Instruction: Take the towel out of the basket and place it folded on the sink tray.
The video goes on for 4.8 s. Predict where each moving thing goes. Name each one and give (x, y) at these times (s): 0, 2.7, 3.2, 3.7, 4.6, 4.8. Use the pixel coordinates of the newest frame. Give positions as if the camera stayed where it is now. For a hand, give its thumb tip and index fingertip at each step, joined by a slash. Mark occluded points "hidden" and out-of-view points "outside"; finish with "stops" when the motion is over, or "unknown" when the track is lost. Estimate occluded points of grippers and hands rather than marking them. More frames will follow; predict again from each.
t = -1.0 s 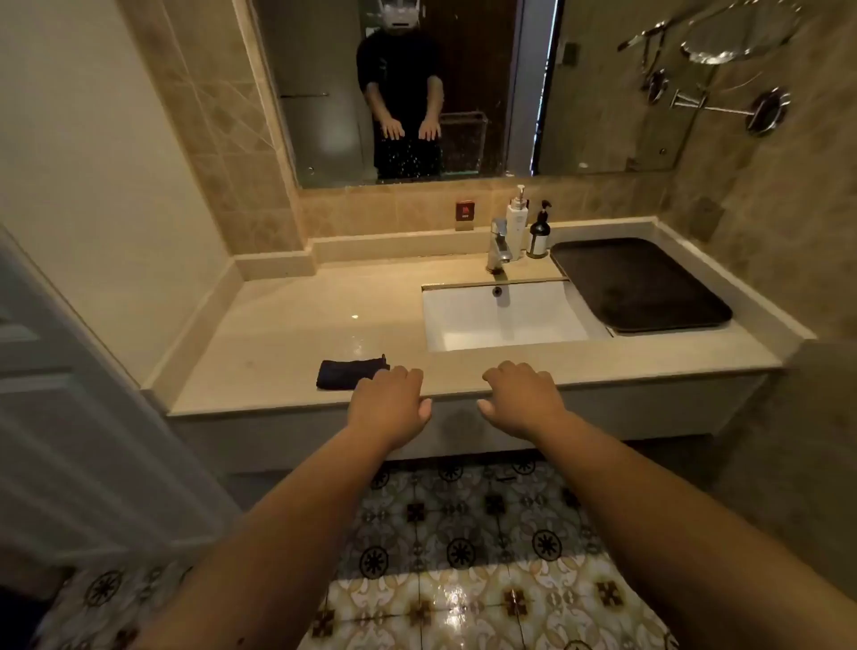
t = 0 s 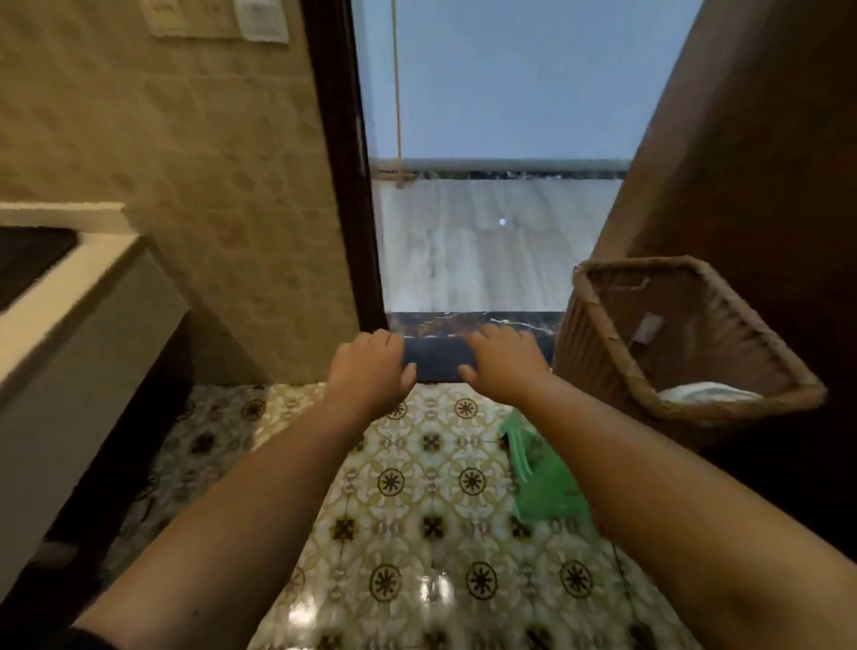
white folded towel: (707, 395) (695, 369) (666, 368) (613, 366) (108, 316) (77, 280)
left hand: (413, 366)/(399, 350) (621, 338)/(605, 348) (657, 310)/(636, 307) (640, 395)/(569, 371) (110, 342)/(98, 347) (79, 301)/(70, 304)
right hand: (458, 367)/(468, 340) (683, 356)/(656, 332) unknown

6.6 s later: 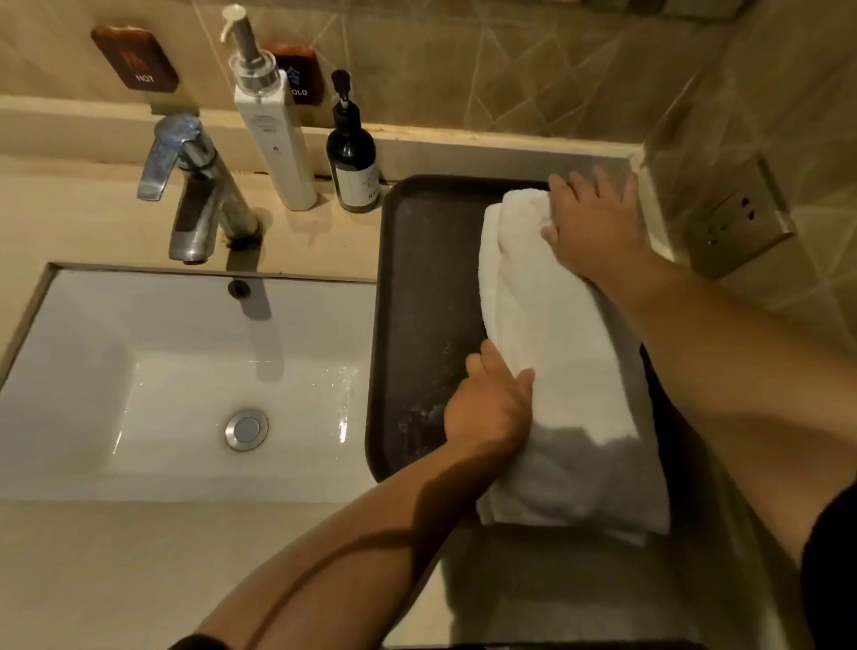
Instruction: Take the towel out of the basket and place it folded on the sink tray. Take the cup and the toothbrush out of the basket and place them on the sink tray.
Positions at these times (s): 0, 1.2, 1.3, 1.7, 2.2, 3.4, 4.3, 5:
left hand: (526, 368)/(489, 342) (497, 438)/(491, 395) (489, 490)/(492, 437) outside outside unknown
right hand: (547, 228)/(559, 179) (553, 443)/(576, 399) (543, 504)/(577, 448) outside outside unknown

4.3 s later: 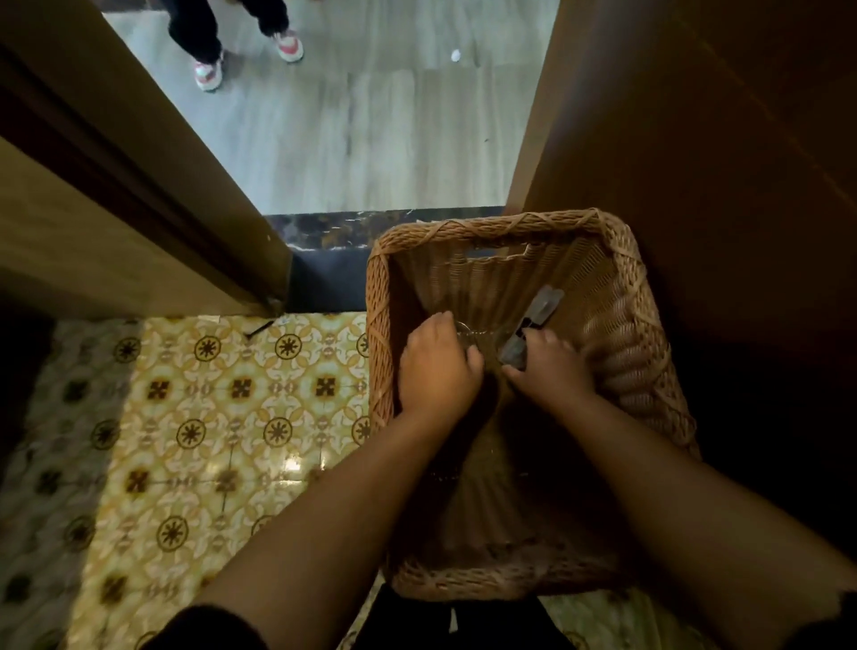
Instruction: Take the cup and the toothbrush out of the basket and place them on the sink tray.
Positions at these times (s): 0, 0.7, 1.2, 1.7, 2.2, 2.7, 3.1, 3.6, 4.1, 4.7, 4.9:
clear plastic cup: (463, 338) (453, 338) (455, 346) (458, 345) (458, 346) (390, 348) (46, 490) outside outside outside outside
clear plastic cup: hidden (509, 344) (509, 345) (507, 351) (523, 353) (472, 333) (189, 405) outside outside outside outside
wrapped toothbrush: (532, 324) (532, 321) (506, 322) (491, 358) (523, 300) (483, 256) (145, 312) outside outside outside outside
left hand: (472, 346)/(446, 312) (477, 347)/(420, 331) (475, 356)/(426, 336) (473, 357)/(429, 335) (484, 359)/(419, 327) (433, 371)/(332, 322) (111, 493)/outside outside outside outside outside
right hand: (501, 365)/(527, 331) (485, 360)/(539, 334) (486, 355)/(530, 334) (514, 355)/(511, 351) (546, 346)/(531, 348) (507, 322)/(480, 333) (214, 384)/(202, 400) outside outside outside outside

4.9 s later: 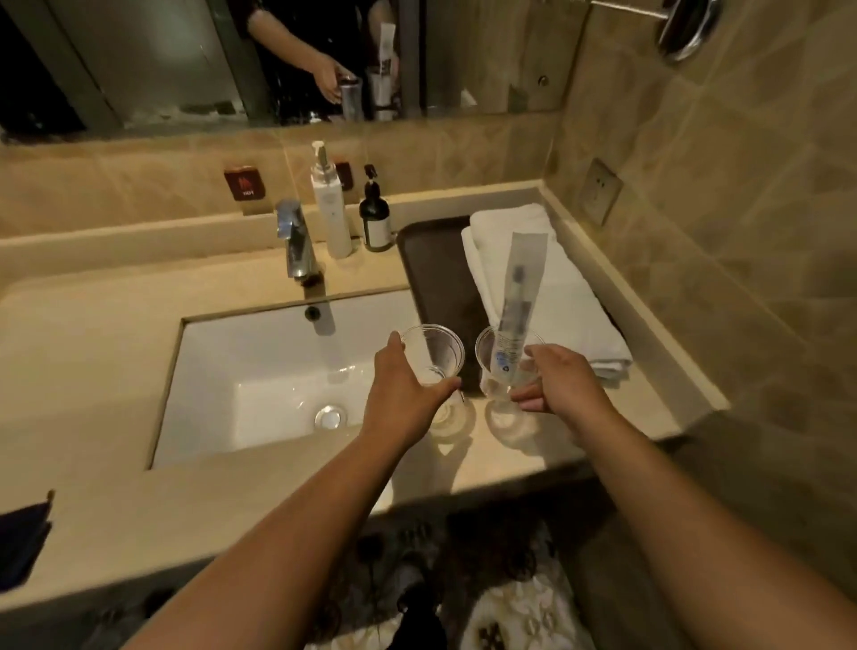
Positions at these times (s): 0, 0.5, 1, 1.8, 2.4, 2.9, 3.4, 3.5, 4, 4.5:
clear plastic cup: (431, 355) (417, 257) (419, 245) (421, 240) stops
clear plastic cup: (505, 359) (465, 247) (459, 241) (459, 242) (472, 243) stops
wrapped toothbrush: (518, 306) (472, 211) (461, 209) (459, 213) (479, 214) (461, 216) (459, 215) (459, 214) (458, 209) (464, 195)
left hand: (459, 376)/(396, 327) (438, 265)/(391, 241) (440, 253)/(400, 231) (438, 247)/(404, 228) (443, 254)/(408, 230) (445, 257)/(408, 230) (446, 257)/(411, 232) (446, 257)/(409, 232) (446, 254)/(407, 231) (447, 250)/(411, 229)
right hand: (536, 349)/(519, 345) (487, 236)/(479, 243) (478, 229)/(472, 238) (476, 228)/(474, 233) (484, 227)/(486, 232) (477, 227)/(480, 225) (474, 224)/(479, 223) (472, 224)/(479, 223) (464, 203)/(471, 190) (459, 191)/(458, 190)

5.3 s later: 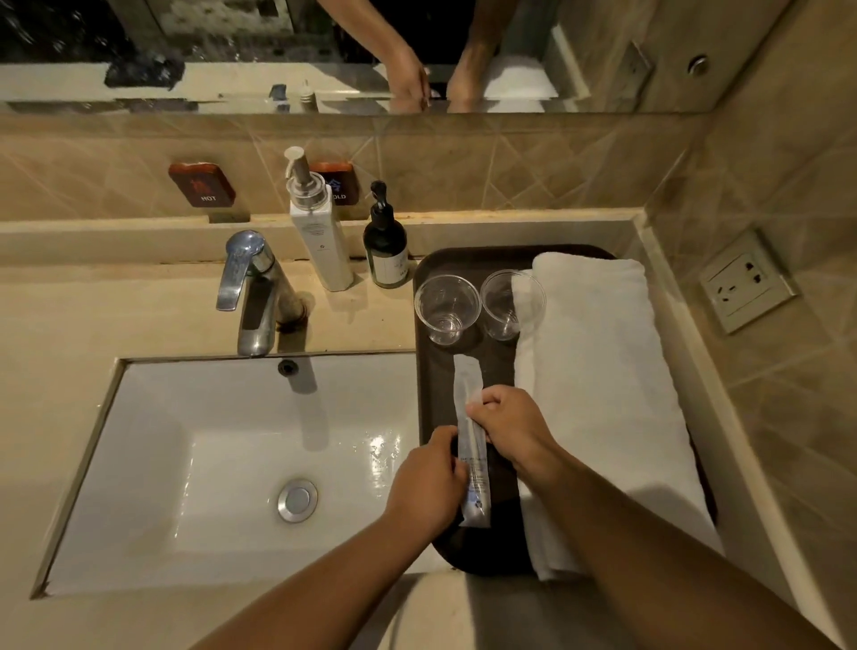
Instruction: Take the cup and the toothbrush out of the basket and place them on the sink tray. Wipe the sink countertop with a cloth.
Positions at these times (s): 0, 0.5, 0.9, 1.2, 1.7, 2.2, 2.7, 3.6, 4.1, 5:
left hand: (464, 453)/(461, 428) (475, 468)/(469, 457) (473, 472)/(470, 462) (472, 476)/(467, 461) (417, 436)/(405, 388) (392, 460)/(372, 405) (186, 529)/(155, 475) outside outside outside
right hand: (468, 403)/(472, 418) (470, 408)/(476, 406) (474, 407)/(486, 393) (476, 407)/(489, 399) (478, 435)/(494, 397) (436, 467)/(461, 410) (251, 511)/(271, 438) outside outside outside

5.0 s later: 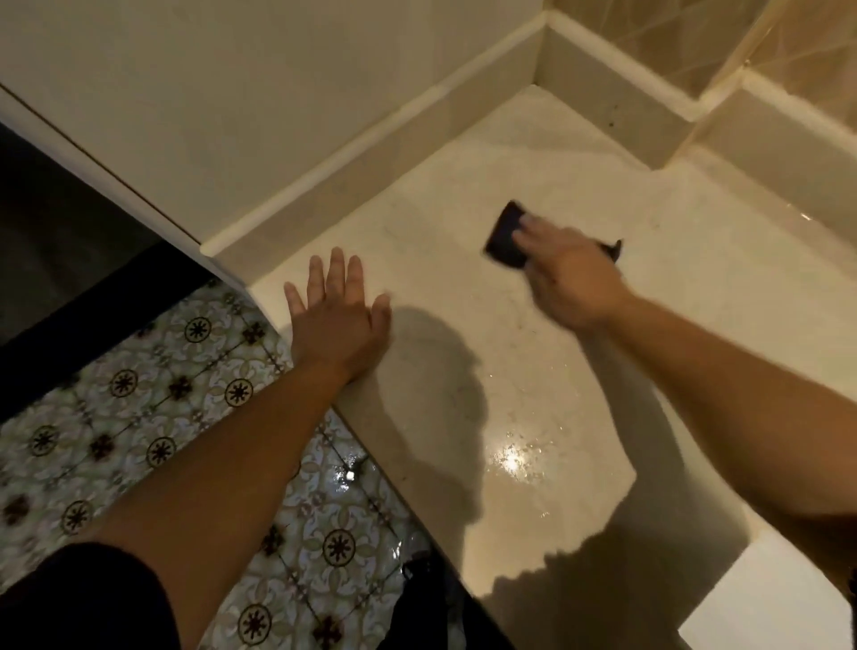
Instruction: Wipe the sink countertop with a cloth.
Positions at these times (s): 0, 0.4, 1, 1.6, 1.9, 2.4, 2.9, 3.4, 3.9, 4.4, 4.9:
dark cloth: (542, 247) (437, 501) (795, 289) (513, 454) (430, 540) (812, 356) (699, 406) (469, 586) (457, 613) (579, 505) (627, 411)
left hand: (380, 293)/(351, 257) (378, 292)/(348, 257) (378, 294)/(348, 258) (379, 294)/(347, 258) (380, 294)/(348, 259) (379, 295)/(347, 258) (378, 295)/(347, 259) (379, 296)/(347, 259) (378, 295)/(349, 262) (590, 576)/(632, 469) (567, 414)/(587, 405)
right hand: (536, 268)/(527, 236) (415, 553)/(389, 511) (826, 283)/(800, 258) (501, 507)/(485, 455) (420, 588)/(395, 532) outside/(829, 327) (694, 443)/(694, 402) outside/(431, 590) (469, 640)/(440, 593) (628, 584)/(639, 575) (741, 502)/(719, 482)

